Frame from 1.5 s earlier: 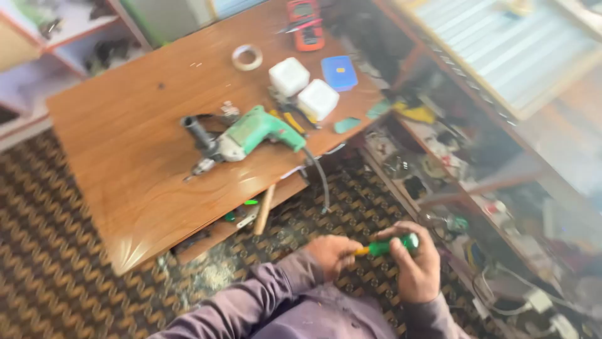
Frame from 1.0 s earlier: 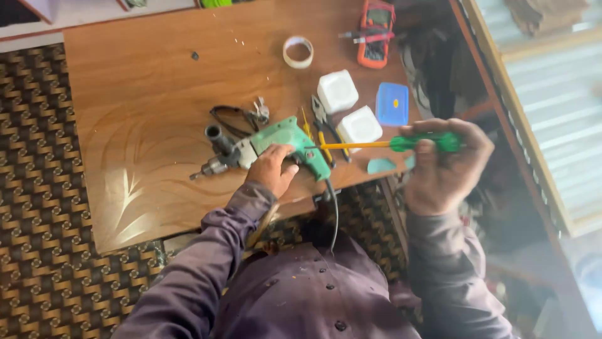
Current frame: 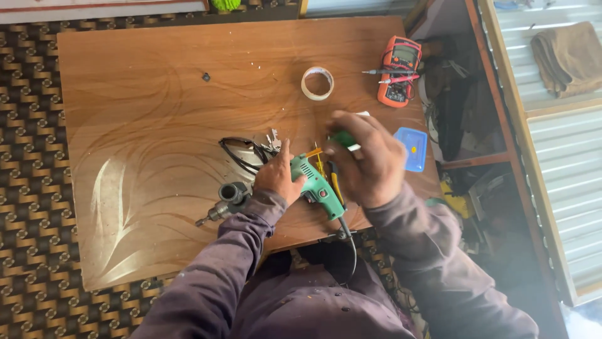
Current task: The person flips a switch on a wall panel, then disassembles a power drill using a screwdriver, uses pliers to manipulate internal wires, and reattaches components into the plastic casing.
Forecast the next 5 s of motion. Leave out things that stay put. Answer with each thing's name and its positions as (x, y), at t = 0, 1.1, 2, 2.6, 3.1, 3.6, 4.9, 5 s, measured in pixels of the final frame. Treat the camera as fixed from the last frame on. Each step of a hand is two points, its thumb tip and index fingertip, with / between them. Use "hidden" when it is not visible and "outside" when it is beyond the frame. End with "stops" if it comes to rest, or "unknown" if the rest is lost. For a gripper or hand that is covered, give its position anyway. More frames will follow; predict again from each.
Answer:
green-handled screwdriver with yellow shaft: (331, 145) (356, 135) (352, 133) (333, 139) (345, 138) (329, 145) (329, 143) (328, 137)
green corded power drill: (288, 181) (291, 176) (298, 180) (298, 184) (298, 189) stops
left hand: (304, 178)/(284, 138) (311, 184)/(282, 139) (309, 165)/(314, 143) (318, 154)/(311, 148) (325, 160)/(308, 150) (323, 156)/(316, 148) (322, 155)/(310, 152) (322, 152)/(309, 148)
right hand: (330, 144)/(340, 117) (367, 95)/(355, 134) (382, 81)/(346, 128) (372, 91)/(341, 116) (367, 66)/(353, 119) (363, 106)/(335, 126) (371, 73)/(337, 95) (364, 101)/(337, 105)

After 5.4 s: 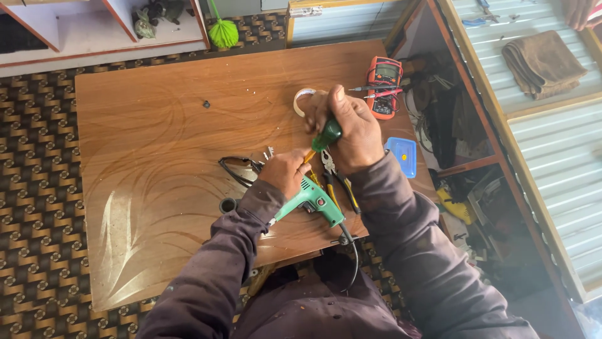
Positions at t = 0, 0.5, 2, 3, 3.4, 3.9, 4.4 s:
green-handled screwdriver with yellow shaft: (317, 147) (327, 145) (308, 139) (311, 132) (317, 134) (312, 140) (327, 136)
left hand: (311, 166)/(311, 151) (315, 168)/(309, 159) (313, 160)/(302, 157) (315, 162)/(297, 157) (315, 164)/(297, 158) (310, 164)/(299, 161) (303, 168)/(298, 165)
right hand: (341, 89)/(321, 126) (349, 96)/(324, 131) (334, 128)/(314, 123) (313, 140)/(307, 127) (311, 141)/(309, 127) (324, 136)/(311, 134) (334, 138)/(321, 139)

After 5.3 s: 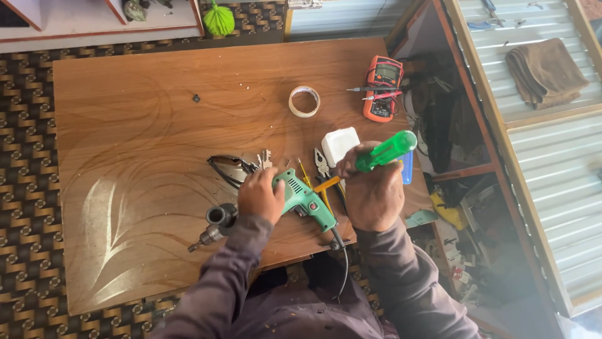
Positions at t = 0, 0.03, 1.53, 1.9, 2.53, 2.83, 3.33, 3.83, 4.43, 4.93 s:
green-handled screwdriver with yellow shaft: (360, 166) (357, 167) (296, 160) (290, 177) (301, 158) (298, 168) (290, 161) (291, 174) (295, 173) (297, 176)
green corded power drill: (279, 196) (279, 197) (277, 198) (275, 199) (276, 201) (276, 202) (276, 202) (278, 202) (279, 207) (278, 209)
left hand: (282, 183)/(273, 170) (282, 191)/(270, 175) (288, 201)/(261, 167) (287, 203)/(261, 168) (288, 204)/(263, 170) (288, 203)/(264, 169) (287, 203)/(269, 170) (288, 197)/(274, 167) (296, 180)/(291, 171) (302, 184)/(284, 176)
right hand: (404, 167)/(363, 152) (402, 166)/(360, 152) (324, 146)/(297, 146) (306, 163)/(298, 185) (342, 115)/(322, 122) (303, 151)/(300, 180) (326, 143)/(286, 143) (319, 120)/(295, 160) (334, 134)/(311, 155) (316, 137)/(296, 165)

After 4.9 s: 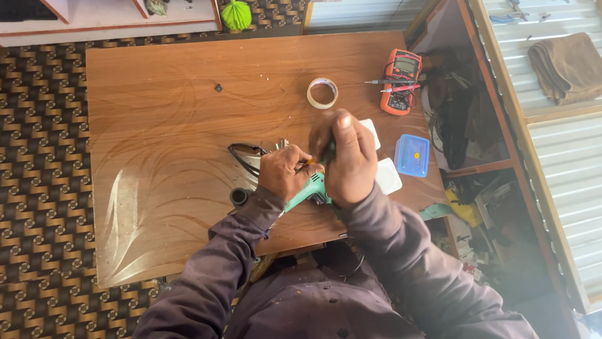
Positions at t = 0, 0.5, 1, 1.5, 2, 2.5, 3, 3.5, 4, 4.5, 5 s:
green-handled screwdriver with yellow shaft: (321, 158) (329, 146) (326, 145) (325, 150) (320, 150) (324, 142) (316, 145) (310, 140) (312, 134) (320, 132) (317, 141)
left hand: (323, 168)/(306, 160) (314, 161)/(306, 157) (315, 164)/(313, 150) (321, 166)/(303, 161) (320, 166)/(303, 160) (315, 166)/(311, 156) (319, 168)/(299, 158) (311, 159)/(307, 153) (310, 156)/(296, 157) (311, 160)/(307, 157) (313, 164)/(298, 159)
right hand: (346, 115)/(323, 144) (343, 83)/(317, 119) (343, 84)/(329, 126) (341, 111)/(323, 140) (360, 123)/(333, 118) (334, 154)/(322, 119) (339, 142)/(313, 133) (319, 145)/(305, 135) (308, 148)/(303, 137) (316, 141)/(302, 136) (325, 142)/(313, 141)

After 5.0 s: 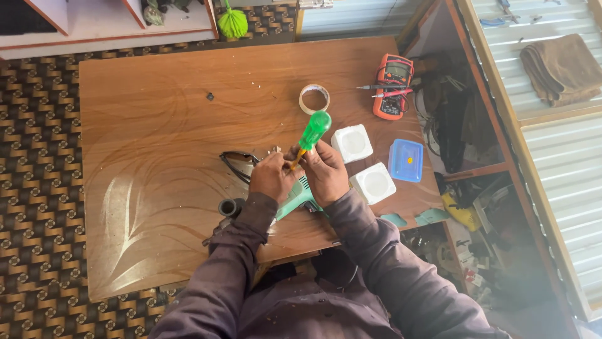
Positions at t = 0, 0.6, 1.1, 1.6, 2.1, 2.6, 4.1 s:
green-handled screwdriver with yellow shaft: (305, 148) (450, 162) (422, 242) (435, 220) (443, 232) (410, 261) (406, 245)
left hand: (302, 171)/(287, 167) (293, 169)/(289, 167) (306, 169)/(306, 158) (338, 231)/(339, 205) (339, 233)/(340, 206) (332, 233)/(340, 199) (367, 244)/(371, 222)
right hand: (310, 149)/(298, 149) (432, 166)/(413, 167) (447, 248)/(432, 232) (472, 227)/(462, 207) (471, 244)/(466, 221) (411, 280)/(413, 254) (445, 213)/(404, 250)

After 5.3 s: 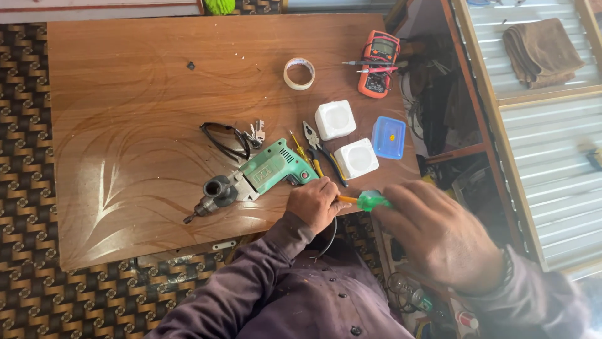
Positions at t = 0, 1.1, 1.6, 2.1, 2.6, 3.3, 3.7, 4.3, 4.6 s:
green-handled screwdriver with yellow shaft: (361, 201) (353, 201) (356, 192) (360, 194) (380, 197) (367, 185) (364, 176) (392, 187) (435, 204)
left hand: (348, 204)/(336, 195) (346, 204)/(346, 196) (351, 205)/(335, 189) (345, 206)/(337, 191) (344, 206)/(339, 188) (348, 197)/(334, 185) (343, 191)/(331, 182) (318, 190)/(321, 187) (321, 191)/(321, 184)
right hand: (402, 248)/(381, 205) (376, 232)/(357, 204) (366, 212)/(374, 179) (385, 221)/(372, 195) (392, 216)/(375, 194) (374, 197)/(392, 153) (351, 190)/(354, 172) (360, 191)/(359, 182) (388, 200)/(384, 190)

